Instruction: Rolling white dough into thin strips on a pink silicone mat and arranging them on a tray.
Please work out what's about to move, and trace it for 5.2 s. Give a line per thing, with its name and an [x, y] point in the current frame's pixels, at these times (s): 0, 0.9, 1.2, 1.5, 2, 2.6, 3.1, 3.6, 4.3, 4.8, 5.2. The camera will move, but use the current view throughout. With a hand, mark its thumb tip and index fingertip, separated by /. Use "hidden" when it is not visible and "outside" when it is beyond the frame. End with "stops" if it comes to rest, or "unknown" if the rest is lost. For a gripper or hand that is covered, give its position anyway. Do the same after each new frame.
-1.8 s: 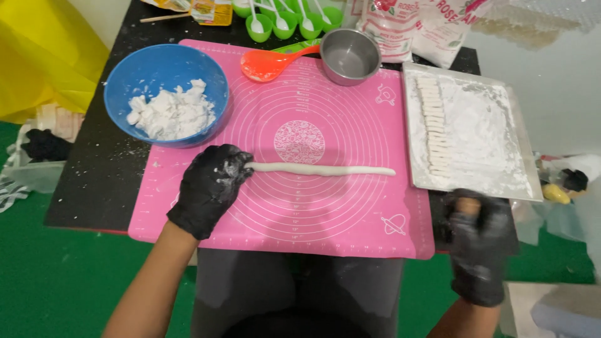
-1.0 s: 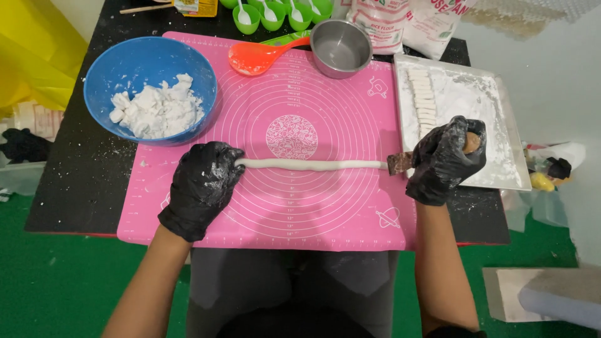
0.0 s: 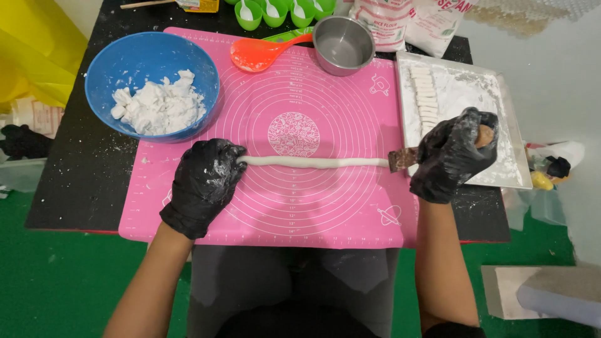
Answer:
metal scraper with wooden handle: [428, 151] [405, 147] [388, 147] [395, 146] [370, 149] [365, 147] [349, 146] [360, 144] [327, 144] [323, 143] [308, 142]
long white dough rope: [316, 162] [314, 162] [312, 163] [313, 163] [312, 163] [310, 163] [310, 163] [311, 162] [305, 163] [296, 162] [289, 161]
right hand: [465, 122]/[460, 140] [430, 107]/[424, 124] [401, 112]/[395, 124] [410, 110]/[404, 119] [390, 114]/[385, 121] [383, 114]/[379, 120] [362, 104]/[356, 121] [369, 106]/[363, 122] [340, 103]/[334, 118] [335, 99]/[329, 111] [321, 97]/[317, 109]

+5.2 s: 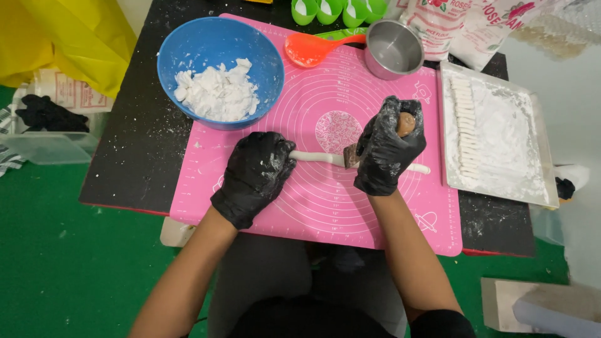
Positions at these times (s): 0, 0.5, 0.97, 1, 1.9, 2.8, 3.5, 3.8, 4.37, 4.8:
metal scraper with wooden handle: [372, 144] [381, 137] [354, 141] [354, 140] [342, 135] [332, 135] [315, 132] [335, 129] [451, 210] [451, 212]
long white dough rope: [341, 161] [354, 163] [330, 159] [330, 158] [381, 167] [374, 166] [362, 165] [379, 168] [363, 164] [359, 160]
left hand: [296, 157]/[287, 147] [297, 158]/[288, 147] [298, 156]/[287, 141] [298, 155]/[286, 140] [285, 153]/[284, 154] [291, 152]/[282, 160] [293, 152]/[284, 149] [294, 155]/[283, 145] [277, 142]/[268, 144] [289, 143]/[283, 140]
right hand: [391, 102]/[387, 112] [395, 99]/[393, 110] [369, 99]/[368, 109] [370, 98]/[369, 107] [363, 94]/[365, 122] [354, 93]/[354, 118] [347, 92]/[344, 97] [379, 91]/[376, 86] [404, 215]/[409, 209] [432, 168]/[439, 168]

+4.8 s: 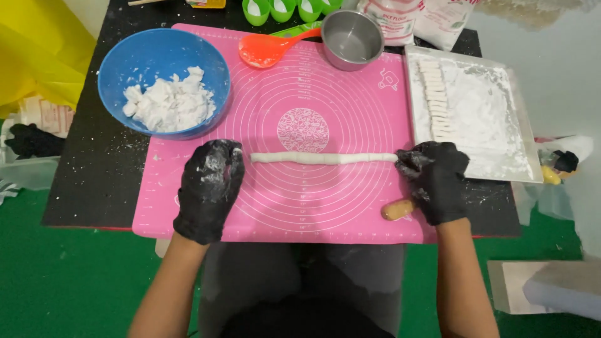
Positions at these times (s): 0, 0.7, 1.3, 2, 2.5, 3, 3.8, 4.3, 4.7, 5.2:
metal scraper with wooden handle: [415, 204] [415, 204] [419, 210] [467, 209] stops
tiny white dough scrap: [395, 158] [357, 197] hidden hidden hidden hidden hidden hidden hidden hidden
left hand: [241, 149]/[235, 147] [360, 199]/[357, 191] [176, 121]/[182, 110] [257, 145]/[258, 128] [267, 149]/[264, 133] [261, 146]/[259, 136] [254, 149]/[254, 141] [263, 149]/[255, 136] [256, 149]/[255, 142] [254, 151]/[254, 144]
right hand: [397, 160]/[405, 159] [379, 198]/[379, 188] [407, 213]/[402, 194] [422, 198]/[401, 144] [369, 238]/[390, 190] [375, 227]/[388, 190] [368, 240]/[393, 197] [356, 215]/[387, 170] [356, 259]/[377, 218] [369, 268]/[383, 225]

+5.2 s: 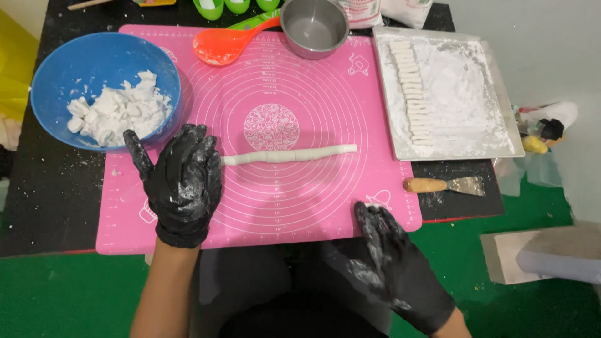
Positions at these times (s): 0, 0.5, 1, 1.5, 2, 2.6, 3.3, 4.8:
short white dough strip: hidden [369, 178] [366, 187] [364, 197] [369, 187] [366, 179] [375, 196] [375, 196]
right hand: [350, 258]/[359, 212] [355, 198]/[371, 151] [355, 260]/[366, 205] [334, 229]/[363, 178] [354, 205]/[373, 157] [340, 204]/[366, 154] [378, 269]/[389, 225] [392, 196]/[396, 168]

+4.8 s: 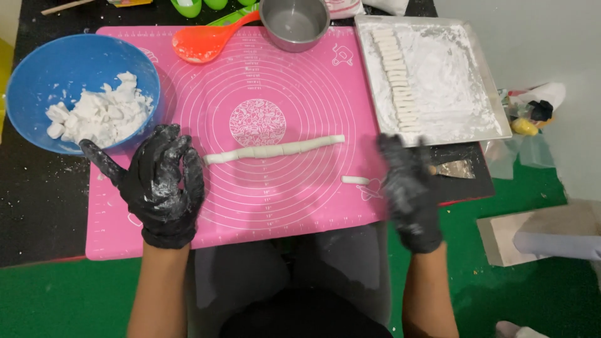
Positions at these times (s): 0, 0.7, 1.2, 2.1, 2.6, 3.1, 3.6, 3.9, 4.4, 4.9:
metal scraper with wooden handle: [438, 170] [468, 193] [413, 173] [442, 168] [440, 176] stops
left hand: [200, 149]/[190, 134] [185, 147]/[189, 143] [199, 149]/[192, 135] [186, 147]/[191, 148] [191, 145]/[192, 140] [203, 146]/[196, 135] [202, 145]/[196, 133] [199, 149]/[193, 134] [197, 146]/[191, 136] [187, 147]/[191, 147]
right hand: [381, 183]/[383, 155] [530, 196]/[497, 191] [439, 138]/[429, 162] [431, 168]/[432, 159] [407, 156]/[381, 158] [324, 233]/[340, 184] [326, 227]/[348, 195] [347, 185]/[359, 135] [351, 209]/[353, 171] [372, 187]/[351, 162]

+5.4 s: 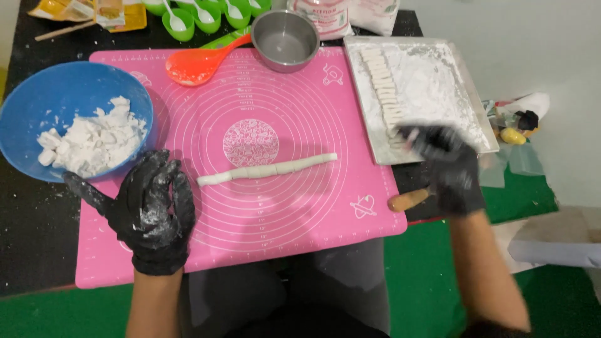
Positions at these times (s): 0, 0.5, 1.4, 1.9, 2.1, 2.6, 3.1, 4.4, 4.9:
left hand: [173, 170]/[176, 168] [178, 175]/[174, 167] [178, 173]/[174, 167] [178, 171]/[175, 167] [179, 173]/[178, 169] [181, 187]/[177, 172] [301, 222]/[305, 210] [84, 171]/[84, 178] [217, 189]/[207, 182]
right hand: [407, 145]/[405, 131] [413, 54]/[400, 48] [402, 51]/[397, 47] [424, 48]/[405, 49] [428, 46]/[415, 44] [387, 214]/[359, 191] [311, 226]/[311, 216] [336, 221]/[329, 179] [315, 207]/[331, 158]

